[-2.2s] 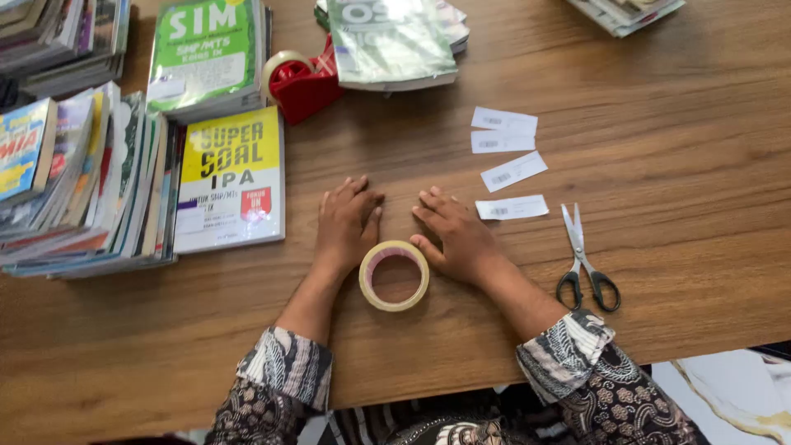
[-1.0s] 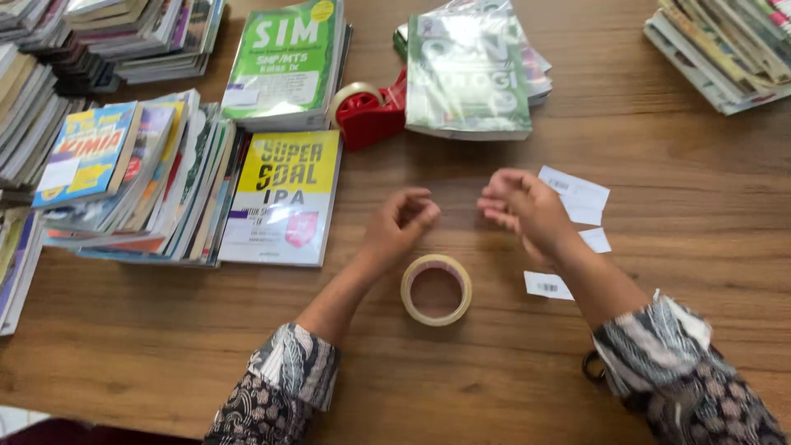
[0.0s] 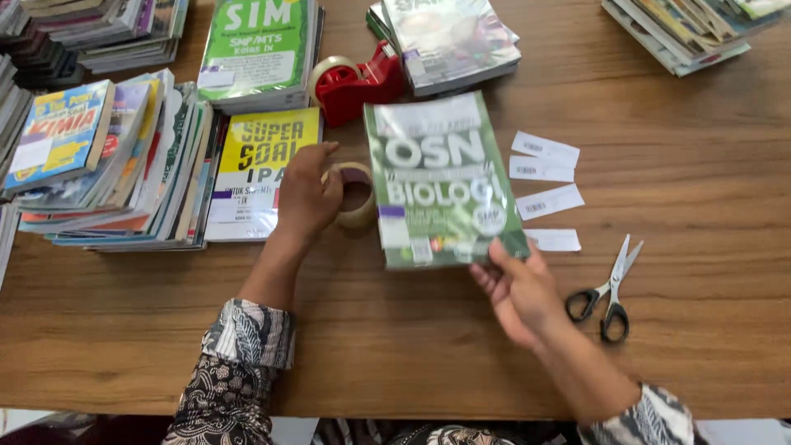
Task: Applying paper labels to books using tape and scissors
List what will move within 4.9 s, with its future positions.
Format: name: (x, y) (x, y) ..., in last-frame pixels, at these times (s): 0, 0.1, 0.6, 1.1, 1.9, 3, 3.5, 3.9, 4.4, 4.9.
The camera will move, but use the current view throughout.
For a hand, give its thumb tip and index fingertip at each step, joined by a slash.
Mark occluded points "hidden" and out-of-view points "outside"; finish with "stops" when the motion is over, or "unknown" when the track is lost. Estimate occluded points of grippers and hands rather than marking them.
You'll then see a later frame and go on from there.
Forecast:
roll of clear packing tape: (351, 195) (352, 194) (344, 215) stops
green OSN Biologi book: (442, 183) (447, 220) (448, 264) (448, 264) (448, 264) (437, 266) (441, 271) (455, 267) (450, 238) (449, 238)
white barcode label: (551, 240) (551, 240) (551, 240) (551, 240) (551, 240) (551, 240) (553, 251) (560, 260) (568, 249) (582, 235)
left hand: (336, 171)/(340, 145) (352, 176)/(351, 156) (382, 412)/(360, 405) outside unknown
right hand: (497, 244)/(504, 232) (498, 279)/(505, 265) (505, 357)/(530, 302) (495, 358)/(495, 312) (484, 352)/(486, 315) (484, 291)/(484, 265) (556, 262)/(561, 253) (554, 260)/(563, 243) (569, 260)/(592, 234) (561, 243)/(584, 218)

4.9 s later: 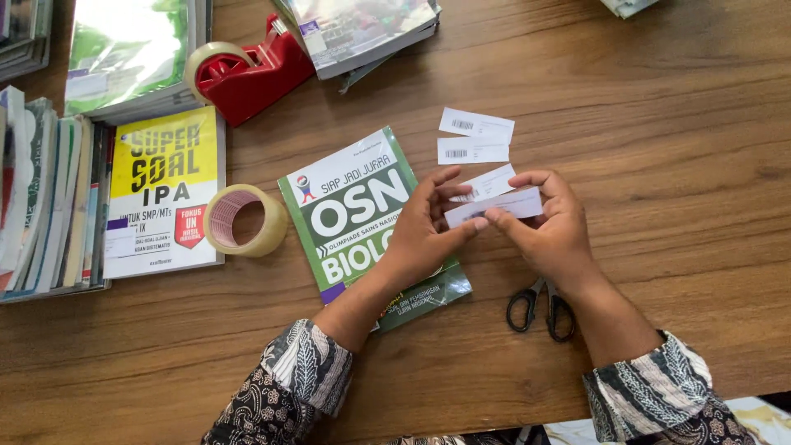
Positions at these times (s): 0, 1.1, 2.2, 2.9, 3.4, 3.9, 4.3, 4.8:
roll of clear packing tape: (246, 221) (246, 221) (246, 221) (246, 221) (218, 213) (343, 149) (353, 158) (353, 158)
green OSN Biologi book: (368, 227) (368, 227) (362, 248) (364, 245) (379, 254) (361, 302) (367, 293) (311, 269)
white barcode label: (493, 210) (488, 200) (363, 307) (387, 300) (392, 310) (395, 327) (400, 317) (377, 290)
left hand: (483, 224)/(459, 168) (460, 206)/(452, 178) (338, 316)/(332, 289) (346, 329)/(341, 298) (266, 234)/(234, 236) (364, 178)/(349, 166) (389, 226)/(373, 180) (350, 299)/(340, 251)
right hand: (485, 217)/(505, 188) (496, 192)/(505, 190) (395, 300)/(389, 260) (390, 287)/(400, 273) (389, 307)/(384, 277) (396, 338)/(380, 311) (399, 334)/(398, 309) (384, 307)/(379, 283)

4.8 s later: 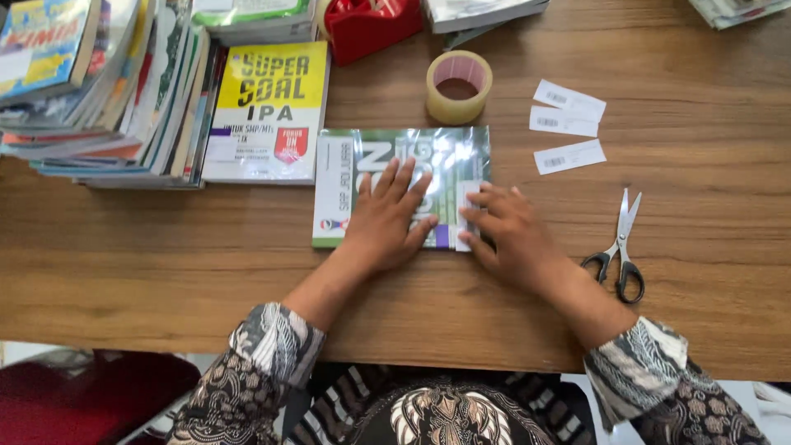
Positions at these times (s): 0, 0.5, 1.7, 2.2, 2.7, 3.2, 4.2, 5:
white barcode label: (468, 215) (461, 214) (457, 219) (457, 218) (458, 221) (460, 222) (460, 230) (458, 230)
left hand: (435, 223)/(431, 178) (434, 218)/(433, 177) (439, 225)/(453, 215) (450, 248)/(457, 210) (449, 253)/(459, 195) (455, 249)/(461, 197) (453, 248)/(459, 211) (459, 254)/(459, 196)

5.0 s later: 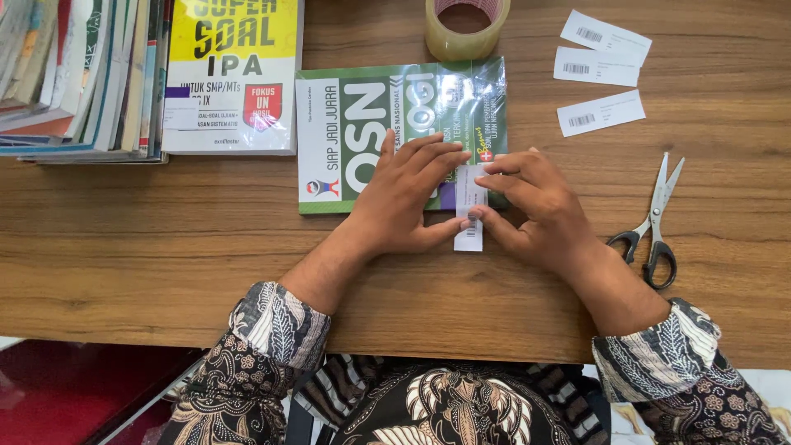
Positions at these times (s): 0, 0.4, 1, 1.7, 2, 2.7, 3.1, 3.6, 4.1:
roll of clear packing tape: (466, 23) (466, 23) (470, 57) (478, 167) (480, 166) (487, 159) (481, 166) (484, 152) (479, 152)
white barcode label: (470, 208) (463, 213) (473, 233) stops
left hand: (467, 226)/(467, 157) (467, 217)/(458, 144) (453, 190)/(416, 110) (484, 230)/(455, 137) (485, 243)/(427, 110) (483, 223)/(411, 104) (481, 232)/(419, 105) (487, 223)/(434, 100) (488, 219)/(440, 97)
right hand: (473, 206)/(479, 181) (471, 130)/(474, 93) (477, 116)/(483, 80) (500, 225)/(486, 193) (496, 234)/(490, 204) (507, 223)/(497, 197) (499, 234)/(488, 214) (499, 217)/(489, 184) (488, 210)/(482, 191)

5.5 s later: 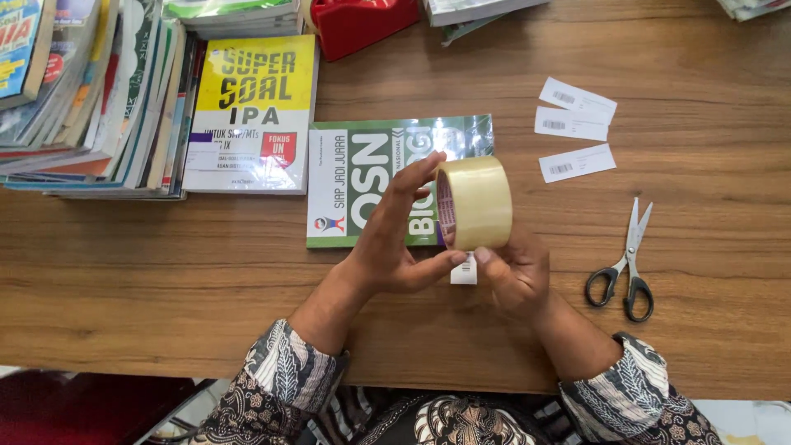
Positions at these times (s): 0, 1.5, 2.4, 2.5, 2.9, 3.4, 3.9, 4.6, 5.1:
roll of clear packing tape: (473, 203) (462, 180) (482, 198) (482, 196) (486, 197) (490, 195) (494, 195) (490, 200) (484, 206)
left hand: (466, 259)/(435, 152) (456, 223)/(442, 201) (453, 211)/(452, 189) (453, 210)/(453, 195) (453, 209)/(452, 199) (452, 210)/(452, 202) (451, 207)/(448, 201) (450, 210)/(453, 198) (442, 214)/(443, 212)
right hand: (480, 256)/(474, 231) (521, 202)/(537, 177) (458, 233)/(469, 222) (459, 232)/(471, 219) (455, 230)/(469, 221) (458, 232)/(472, 220) (457, 231)/(472, 222) (457, 235)/(475, 226) (454, 237)/(469, 231)

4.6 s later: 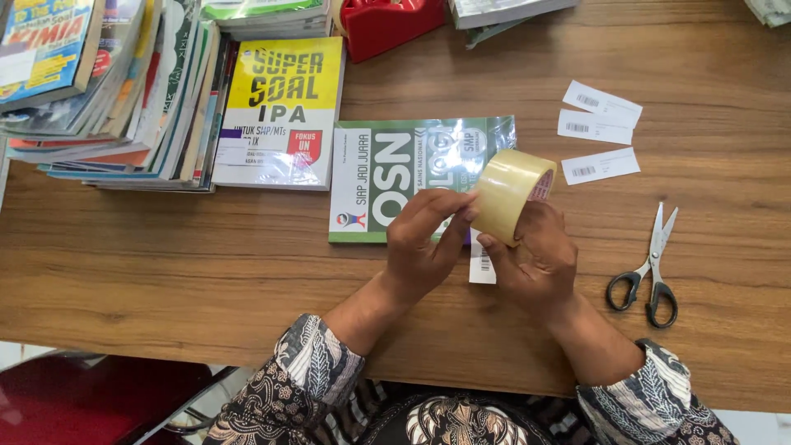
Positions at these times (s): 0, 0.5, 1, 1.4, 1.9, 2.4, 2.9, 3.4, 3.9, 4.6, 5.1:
roll of clear packing tape: (512, 197) (505, 202) (508, 206) (503, 207) (507, 204) (507, 210) (520, 212) (523, 210) (527, 207) (524, 215) (522, 219)
left hand: (471, 205)/(474, 193) (462, 210)/(463, 208) (470, 195)/(476, 192) (470, 200)/(476, 198) (481, 196)/(487, 181) (495, 214)/(513, 207) (508, 213)/(520, 213) (515, 217)/(525, 213) (502, 208)/(499, 211) (510, 211)/(514, 208) (508, 216)/(514, 213)
right hand: (476, 230)/(495, 222) (473, 233)/(488, 227) (472, 233)/(488, 220) (473, 232)/(489, 222) (478, 233)/(490, 220) (486, 243)/(492, 234) (492, 239)/(505, 236) (499, 241)/(510, 236) (489, 245)/(514, 238) (505, 244)/(516, 239) (502, 247)/(512, 243)

